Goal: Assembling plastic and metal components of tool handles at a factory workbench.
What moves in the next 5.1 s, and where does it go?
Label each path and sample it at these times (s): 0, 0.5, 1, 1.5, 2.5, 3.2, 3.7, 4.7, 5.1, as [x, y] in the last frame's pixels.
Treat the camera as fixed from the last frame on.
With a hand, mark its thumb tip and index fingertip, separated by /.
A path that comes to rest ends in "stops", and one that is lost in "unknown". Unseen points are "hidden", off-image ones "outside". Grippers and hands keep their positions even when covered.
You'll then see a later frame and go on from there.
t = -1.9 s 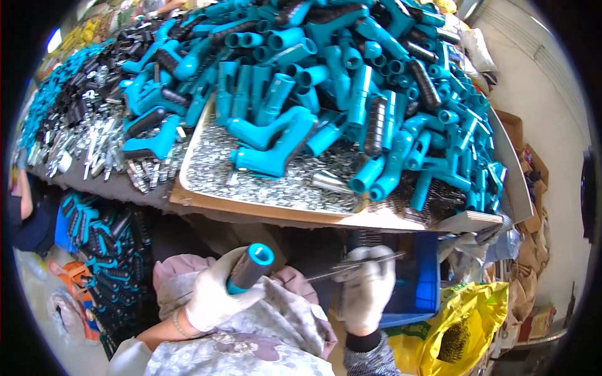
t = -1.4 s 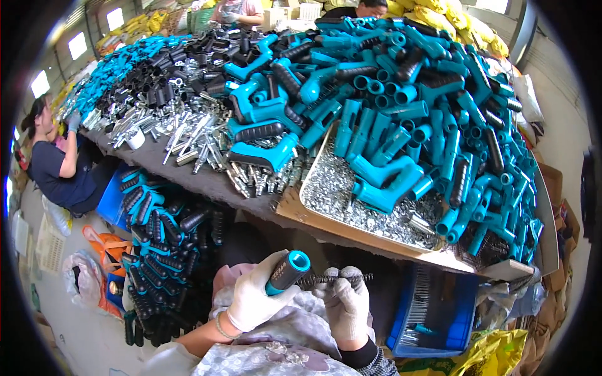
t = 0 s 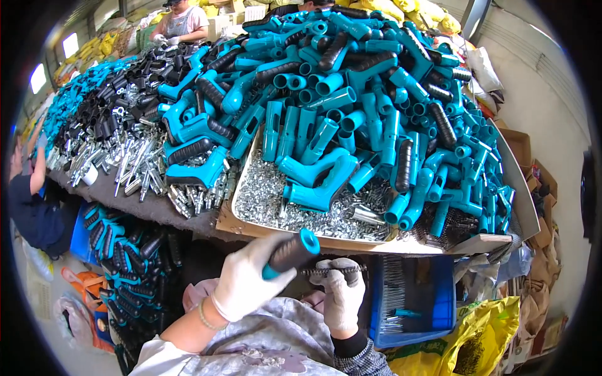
teal barrel with black sleeve: [292, 254] [274, 295] [216, 278] [192, 259] [229, 300] [251, 297] [237, 298] [234, 325] [224, 297]
teal pistol grip handle: [323, 191] [323, 191] [323, 191] [323, 191] [323, 191] [313, 196] [312, 301] [278, 332] [255, 300]
black coil springs: [334, 271] [299, 274] [248, 284] [240, 271] [252, 294] [277, 279] [268, 281] hidden hidden
left hand: [294, 269]/[289, 234] [267, 308]/[265, 275] [223, 294]/[210, 262] [199, 277]/[187, 246] [228, 315]/[231, 288] [257, 316]/[249, 283] [242, 314]/[237, 284] [220, 340]/[239, 317] [214, 314]/[220, 296]
right hand: [328, 273]/[331, 263] [285, 287]/[280, 272] [250, 290]/[246, 282] [253, 271]/[253, 264] [254, 296]/[254, 289] [340, 191]/[318, 181] [312, 301]/[301, 277] [276, 337]/[255, 321] [273, 314]/[271, 266]

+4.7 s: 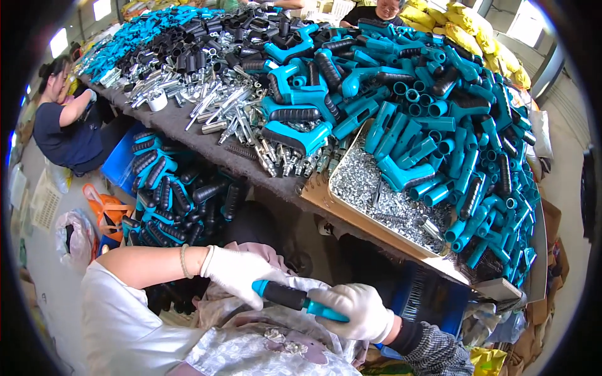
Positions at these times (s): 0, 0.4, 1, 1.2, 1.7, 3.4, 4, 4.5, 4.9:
teal barrel with black sleeve: [282, 294] [280, 264] [280, 257] [302, 284] [298, 274] [224, 222] [222, 218] [224, 216] [237, 234]
teal pistol grip handle: [331, 310] [335, 273] [336, 279] [335, 292] hidden [283, 251] [278, 263] [277, 256] [280, 266]
left hand: [263, 306]/[290, 288] [264, 278]/[274, 262] [275, 267]/[273, 250] [285, 284]/[296, 274] [284, 279]/[288, 276] [190, 153]/[193, 168] [178, 161]/[177, 176] [185, 161]/[183, 169] [194, 173]/[199, 164]
right hand: [323, 316]/[311, 295] [351, 290]/[353, 245] [337, 285]/[325, 245] [334, 295]/[319, 277] [328, 278]/[325, 268] [325, 290]/[312, 286] [303, 281]/[289, 266] [282, 289]/[280, 268] [263, 289]/[261, 251]

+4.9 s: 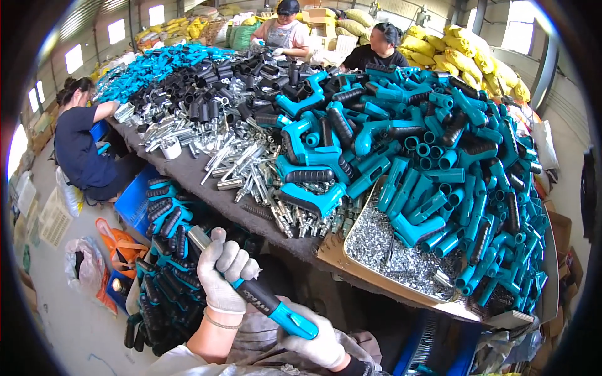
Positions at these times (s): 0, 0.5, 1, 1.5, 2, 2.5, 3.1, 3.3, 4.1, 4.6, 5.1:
teal barrel with black sleeve: [256, 295] [272, 308] [310, 317] [295, 326] [315, 313] [320, 323] [335, 341] [328, 340] hidden hidden hidden
teal pistol grip handle: [297, 324] [290, 339] hidden hidden hidden hidden [367, 341] [383, 344] hidden hidden hidden
small metal valve fitting: hidden hidden hidden [288, 231] [278, 242] [284, 284] [287, 310] [288, 320] hidden hidden hidden
left hand: [213, 237]/[218, 230] [261, 259]/[278, 250] [227, 188]/[227, 179] [281, 238]/[289, 233] [284, 249]/[282, 244] [288, 288]/[287, 278] [292, 338]/[309, 335] [287, 325]/[293, 311] [294, 332]/[300, 317] [322, 338]/[323, 322] [295, 350]/[306, 326]
right hand: [280, 343]/[278, 308] [330, 326]/[277, 307] [295, 326]/[297, 312] [291, 322]/[284, 307] [305, 301]/[308, 284] [306, 318]/[312, 296] [318, 345]/[309, 337] [311, 342]/[312, 326] [318, 341]/[317, 326] [333, 338]/[333, 328] [405, 305]/[396, 319]

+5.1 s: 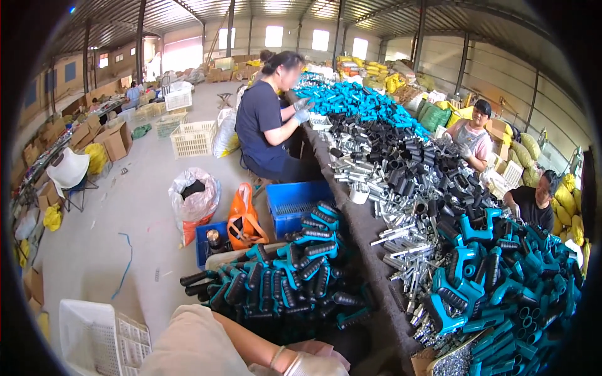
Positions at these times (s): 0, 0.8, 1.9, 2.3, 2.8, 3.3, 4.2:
teal pistol grip handle: hidden hidden hidden hidden [332, 251] [334, 226] hidden
left hand: outside outside outside outside [319, 266]/[331, 237] [335, 240]/[340, 224] [381, 260]/[386, 251]
right hand: outside [382, 321]/[378, 322] outside outside outside outside [351, 366]/[341, 361]

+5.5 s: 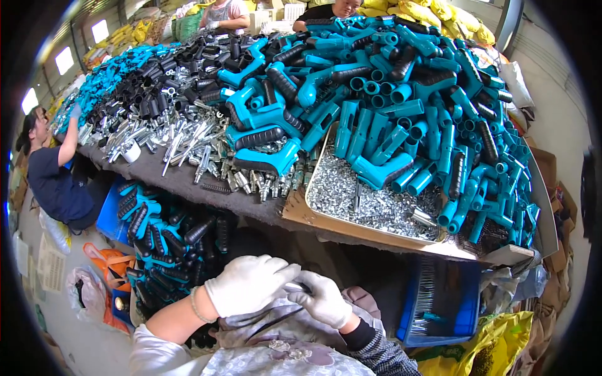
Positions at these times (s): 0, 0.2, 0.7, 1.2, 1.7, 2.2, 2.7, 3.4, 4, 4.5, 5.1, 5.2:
silver metal tube: [295, 287] [299, 289] [299, 287] [298, 275] [317, 290] [321, 309] [326, 302] [326, 303] [311, 295] [298, 292] [280, 275] [280, 275]
small metal valve fitting: hidden hidden [270, 215] [249, 259] [292, 280] hidden hidden hidden hidden hidden hidden hidden
thin metal needle rod: hidden hidden hidden hidden hidden hidden hidden hidden hidden [448, 299] [298, 294] [299, 295]
left hand: [281, 291]/[286, 269] [304, 298]/[299, 259] [282, 219]/[271, 210] [266, 261]/[256, 235] [302, 284]/[307, 275] [323, 319]/[326, 306] [327, 313]/[329, 297] [325, 314]/[328, 297] [311, 305]/[313, 290] [299, 302]/[301, 287] [280, 290]/[280, 273] [279, 290]/[280, 272]
right hand: [291, 295]/[288, 278] [308, 296]/[287, 291] [308, 275]/[294, 275] [297, 282]/[293, 274] [332, 298]/[325, 287] [412, 299]/[412, 296] [426, 314]/[426, 313] [404, 327]/[403, 330] [411, 326]/[410, 327] [438, 301]/[437, 302] [309, 305]/[302, 292] [310, 306]/[304, 293]

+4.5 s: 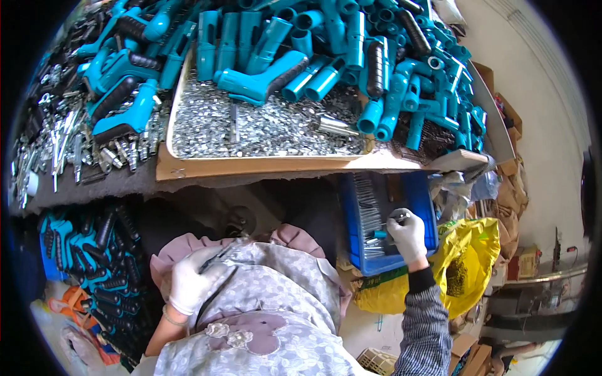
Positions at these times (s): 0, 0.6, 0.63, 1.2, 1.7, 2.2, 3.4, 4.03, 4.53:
silver metal tube: [221, 256] [185, 250] [186, 250] [208, 249] [211, 243] [199, 136] [268, 131] stops
thin metal needle rod: [399, 219] [215, 264] [216, 264] [220, 266] [212, 266] [226, 237] [241, 223] [223, 232] [226, 232]
left hand: [225, 268]/[221, 250] [190, 270]/[183, 248] [189, 269]/[183, 248] [204, 268]/[199, 243] [207, 270]/[202, 237] [195, 161]/[186, 136] [152, 162]/[151, 161] [152, 157]/[147, 158] [226, 262]/[223, 253]
right hand: [388, 222]/[387, 223] [231, 274]/[219, 260] [233, 274]/[222, 260] [237, 275]/[231, 269] [230, 275]/[219, 279] [239, 252]/[225, 251] [253, 242]/[240, 243] [237, 249]/[225, 247] [238, 262]/[226, 241]

